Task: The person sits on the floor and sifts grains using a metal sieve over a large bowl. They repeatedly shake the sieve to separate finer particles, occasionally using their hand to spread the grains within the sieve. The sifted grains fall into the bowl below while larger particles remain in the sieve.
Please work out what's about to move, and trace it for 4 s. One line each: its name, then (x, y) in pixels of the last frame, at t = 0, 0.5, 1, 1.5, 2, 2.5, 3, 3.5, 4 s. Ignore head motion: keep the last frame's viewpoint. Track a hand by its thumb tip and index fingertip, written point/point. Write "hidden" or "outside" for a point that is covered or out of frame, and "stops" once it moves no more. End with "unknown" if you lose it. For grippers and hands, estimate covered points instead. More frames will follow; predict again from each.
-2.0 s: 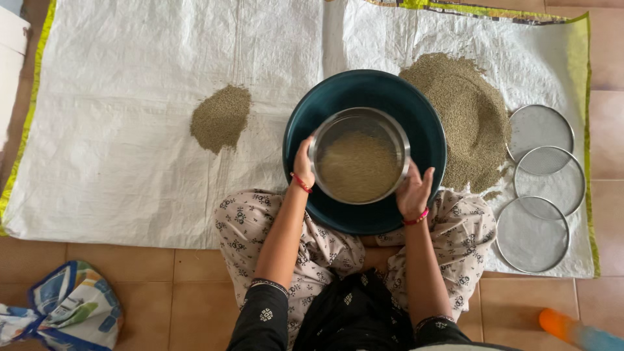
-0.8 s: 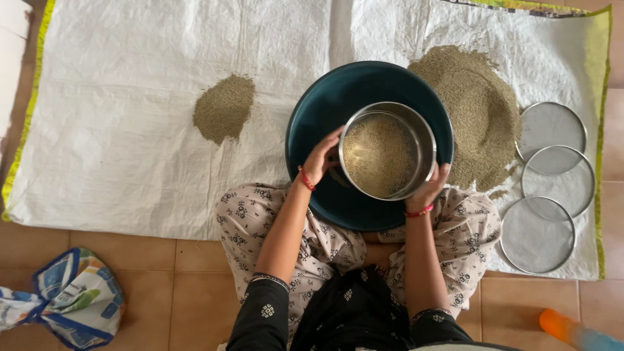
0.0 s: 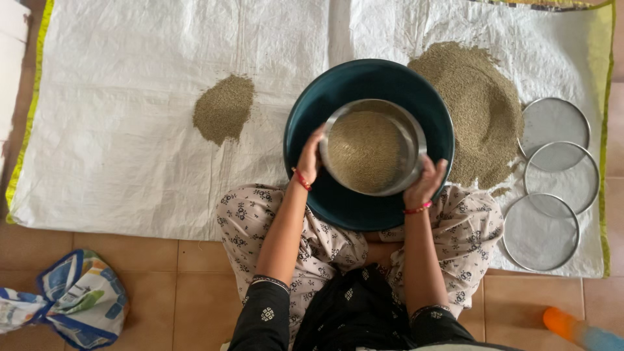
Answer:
round steel sieve: (372, 147) (374, 147) (355, 145) (351, 148) (382, 148) (380, 144) (374, 143) (360, 142) (372, 141)
left hand: (317, 133)/(327, 123) (317, 136)/(325, 128) (304, 135)/(308, 131) (299, 135)/(308, 129) (318, 141)/(335, 129) (320, 136)/(334, 127) (316, 134)/(328, 126) (304, 131)/(316, 126) (303, 137)/(324, 124)
right hand: (448, 158)/(418, 162) (444, 162)/(417, 153) (437, 157)/(407, 147) (432, 159)/(402, 147) (443, 160)/(418, 149) (443, 158)/(421, 142) (437, 158)/(420, 139) (444, 162)/(418, 145) (401, 169)/(403, 150)

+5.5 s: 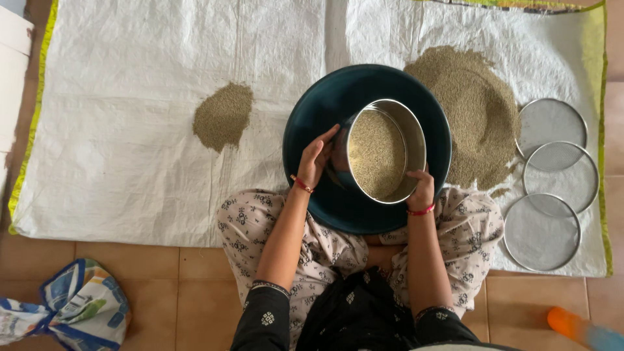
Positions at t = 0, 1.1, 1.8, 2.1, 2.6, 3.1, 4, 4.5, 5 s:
round steel sieve: (381, 151) (375, 145) (367, 154) (368, 152) (366, 154) (381, 149) stops
left hand: (318, 141)/(335, 128) (345, 235)/(347, 235) (423, 309)/(431, 290) (442, 298)/(453, 299) (448, 305)/(447, 319) outside (259, 323)/(272, 318) (238, 293)/(246, 280) (243, 257)/(243, 239)
right hand: (411, 172)/(415, 152) (413, 164)/(420, 145) (408, 166)/(412, 153) (410, 163)/(413, 153) (408, 163)/(410, 154) (367, 255)/(369, 224) (282, 266)/(273, 266) (281, 260)/(278, 266) (338, 244)/(333, 230)

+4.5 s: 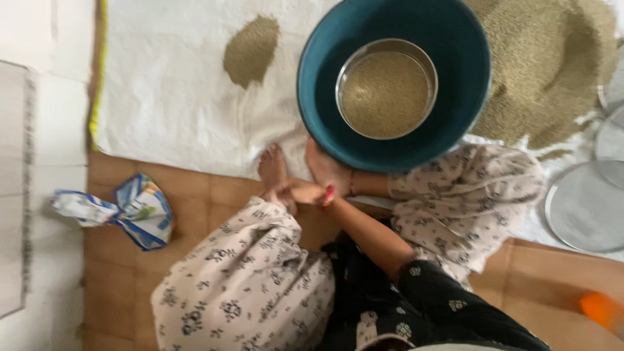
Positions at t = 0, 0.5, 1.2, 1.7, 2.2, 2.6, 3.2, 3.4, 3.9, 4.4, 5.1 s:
round steel sieve: (386, 90) (386, 90) (381, 84) (375, 67) (342, 62) (343, 60) (370, 55) (371, 59) (345, 73) (347, 70) (408, 58)
left hand: (206, 211)/(220, 203) (209, 181)/(220, 168) (342, 93)/(330, 91) (336, 89)/(328, 82) (291, 76)/(292, 63) (288, 74)/(292, 54) (311, 79)/(313, 61) (309, 76)/(311, 56) (289, 81)/(302, 62) (286, 82)/(295, 58) (326, 76)/(341, 63)
right hand: (276, 197)/(273, 202) (332, 188)/(328, 174) (417, 90)/(439, 72) (410, 60)/(423, 36) (408, 73)/(406, 42) (421, 64)/(409, 42) (454, 44)/(427, 30) (439, 59)/(441, 39) (429, 83)/(414, 55) (441, 80)/(415, 57) (490, 48)/(466, 23)

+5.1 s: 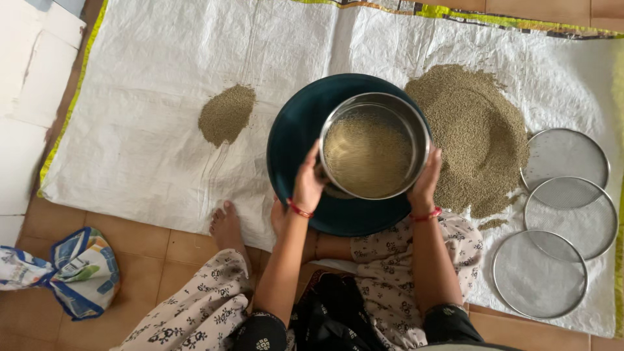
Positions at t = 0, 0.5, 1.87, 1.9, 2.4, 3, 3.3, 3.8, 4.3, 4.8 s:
round steel sieve: (374, 146) (373, 148) (355, 150) (354, 149) (360, 145) (357, 146) (356, 145) (355, 150) (347, 154) (354, 149)
left hand: (306, 151)/(318, 141) (306, 154)/(315, 141) (294, 160)/(299, 138) (295, 161)/(299, 140) (217, 199)/(204, 198) (193, 273)/(188, 264) (230, 257)/(226, 241) (218, 208)/(206, 183) (336, 231)/(328, 223) (336, 261)/(316, 259)
right hand: (435, 148)/(417, 127) (437, 154)/(414, 134) (388, 167)/(399, 143) (389, 169)/(400, 144) (395, 171)/(406, 149) (393, 166)/(405, 146) (393, 166)/(404, 146) (389, 170)/(400, 149) (385, 172)/(394, 149) (389, 176)/(402, 149)

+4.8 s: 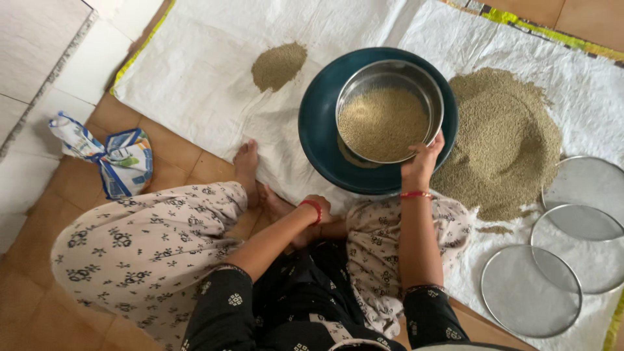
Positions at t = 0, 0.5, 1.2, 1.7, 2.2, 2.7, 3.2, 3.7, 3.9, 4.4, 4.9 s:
round steel sieve: (389, 112) (393, 110) (356, 103) (359, 104) (364, 102) (387, 104) (386, 104) (381, 118) (377, 120) stops
left hand: (341, 217)/(324, 213) (347, 100)/(347, 101) (308, 90)/(323, 89) (310, 92)/(322, 86) (313, 91)/(327, 86) (328, 94)/(342, 82) (328, 93)/(341, 81) (351, 95)/(343, 73) (379, 106)/(380, 97) (379, 105)/(376, 100) (378, 105)/(375, 102)
right hand: (413, 146)/(435, 125) (417, 143)/(439, 121) (408, 108)/(399, 98) (405, 109)/(400, 106) (428, 107)/(413, 99) (452, 118)/(438, 107) (449, 118)/(434, 109) (414, 135)/(425, 112) stops

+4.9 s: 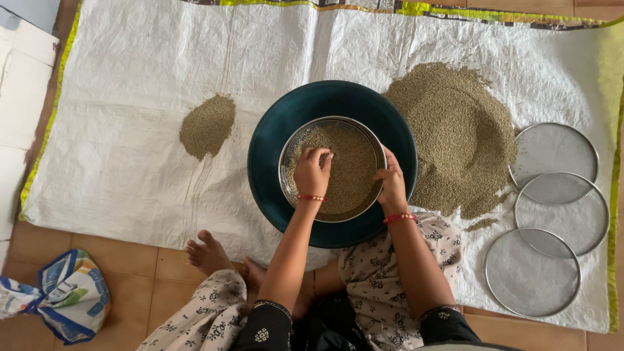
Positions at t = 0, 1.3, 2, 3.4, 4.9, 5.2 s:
round steel sieve: (332, 169) (340, 161) (342, 161) (340, 153) (161, 120) (171, 117)
left hand: (331, 154)/(327, 153) (282, 164)/(283, 153) (286, 167)/(282, 154) (301, 183)/(296, 167) (191, 159)/(147, 155) (199, 156)/(164, 144)
right hand: (375, 175)/(376, 144) (382, 171)/(383, 144) (383, 171)/(384, 143) (382, 166)/(384, 139) (402, 153)/(389, 146) (404, 153)/(391, 145)

